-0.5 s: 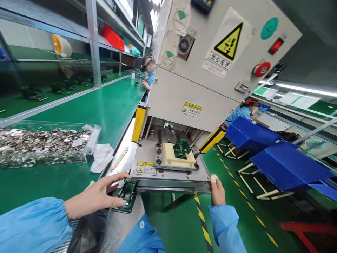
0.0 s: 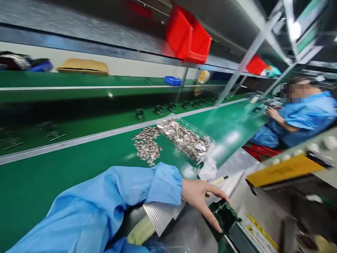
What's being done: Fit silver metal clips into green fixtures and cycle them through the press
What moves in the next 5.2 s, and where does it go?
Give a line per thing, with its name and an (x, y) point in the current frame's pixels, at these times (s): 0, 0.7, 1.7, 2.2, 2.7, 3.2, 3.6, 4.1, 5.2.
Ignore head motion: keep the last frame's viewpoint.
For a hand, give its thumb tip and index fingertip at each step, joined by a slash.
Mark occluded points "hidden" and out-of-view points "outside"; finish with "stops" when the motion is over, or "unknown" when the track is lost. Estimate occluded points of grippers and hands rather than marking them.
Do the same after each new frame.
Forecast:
green plastic fixture: (224, 215) (119, 116) (129, 117) stops
green plastic fixture: (51, 131) (51, 131) (56, 125) (150, 173) (155, 185) (157, 189) (158, 191) (154, 192) (176, 192)
small silver metal clip: hidden hidden (156, 152) (166, 190) (164, 194) hidden hidden hidden hidden
left hand: (219, 226)/(233, 205) (125, 120)/(117, 112) (73, 130)/(54, 133) (154, 191)/(153, 169) (155, 198)/(158, 177) (154, 197)/(159, 181) (154, 193)/(158, 183) (153, 198)/(157, 186) (174, 195)/(176, 182)

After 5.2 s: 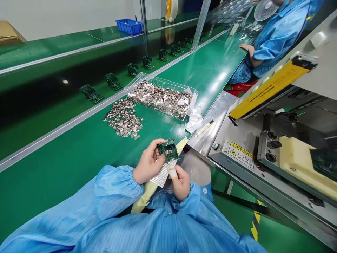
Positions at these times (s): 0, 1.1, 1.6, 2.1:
right hand: (172, 168)/(171, 178) (189, 178)/(187, 179) (179, 159)/(177, 158) (170, 156)/(166, 151)

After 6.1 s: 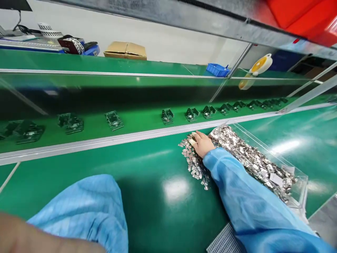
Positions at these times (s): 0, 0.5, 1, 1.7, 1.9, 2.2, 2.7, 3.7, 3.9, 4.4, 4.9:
green plastic fixture: (114, 120) (114, 120) (114, 120) (119, 121) (138, 129) (209, 195) outside outside outside outside outside
small silver metal clip: hidden hidden hidden hidden (219, 175) (237, 199) outside hidden hidden hidden hidden
right hand: (190, 140)/(191, 135) (194, 151)/(186, 146) (189, 153)/(188, 153) (220, 172)/(219, 173) (225, 177)/(221, 176) (245, 205)/(237, 199) outside outside outside outside outside

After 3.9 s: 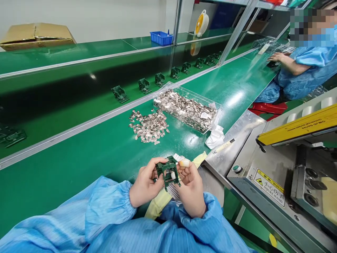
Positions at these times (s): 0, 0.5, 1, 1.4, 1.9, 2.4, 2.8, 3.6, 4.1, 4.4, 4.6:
green plastic fixture: (168, 172) (170, 179) (174, 172) (189, 163) (187, 161) (184, 164) (187, 168) (190, 173) (195, 183) (198, 184) (253, 229)
left hand: (166, 173)/(167, 164) (169, 181)/(170, 169) (175, 172)/(171, 160) (189, 168)/(184, 154) (188, 166)/(183, 154) (183, 168)/(183, 156) (183, 170)/(186, 159) (184, 175)/(187, 163) (188, 183)/(190, 169) (194, 185)/(193, 168) (235, 223)/(242, 200)
right hand: (168, 175)/(177, 166) (171, 180)/(178, 171) (199, 190)/(192, 187) (186, 184)/(183, 187) (186, 193)/(186, 196) unknown

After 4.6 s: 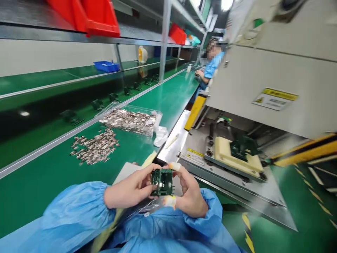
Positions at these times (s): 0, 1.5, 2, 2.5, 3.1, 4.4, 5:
green plastic fixture: (240, 149) (184, 164) (161, 144) (43, 130) (58, 124) stops
green plastic fixture: outside outside outside outside outside (76, 168) (79, 169)
left hand: (160, 187)/(168, 170) (182, 173)/(185, 157) (146, 154)/(151, 141) (41, 132)/(20, 128) outside (97, 177)/(94, 165) (99, 177)/(92, 165)

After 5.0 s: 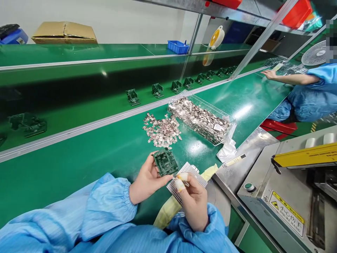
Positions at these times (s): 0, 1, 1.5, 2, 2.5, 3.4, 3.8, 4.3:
green plastic fixture: (165, 162) (175, 176) (172, 181) (198, 204) outside (201, 175) (201, 170) (200, 168)
left hand: (174, 177)/(166, 157) (173, 178)/(177, 167) (172, 180)/(175, 172) (199, 204)/(201, 189) outside (203, 184)/(195, 166) (202, 175)/(194, 161) (200, 174)/(193, 160)
right hand: (178, 181)/(175, 181) (176, 180)/(177, 178) (174, 184)/(180, 183) (211, 216)/(214, 197) outside (202, 195)/(197, 199) (200, 194)/(195, 198) (197, 203)/(196, 206)

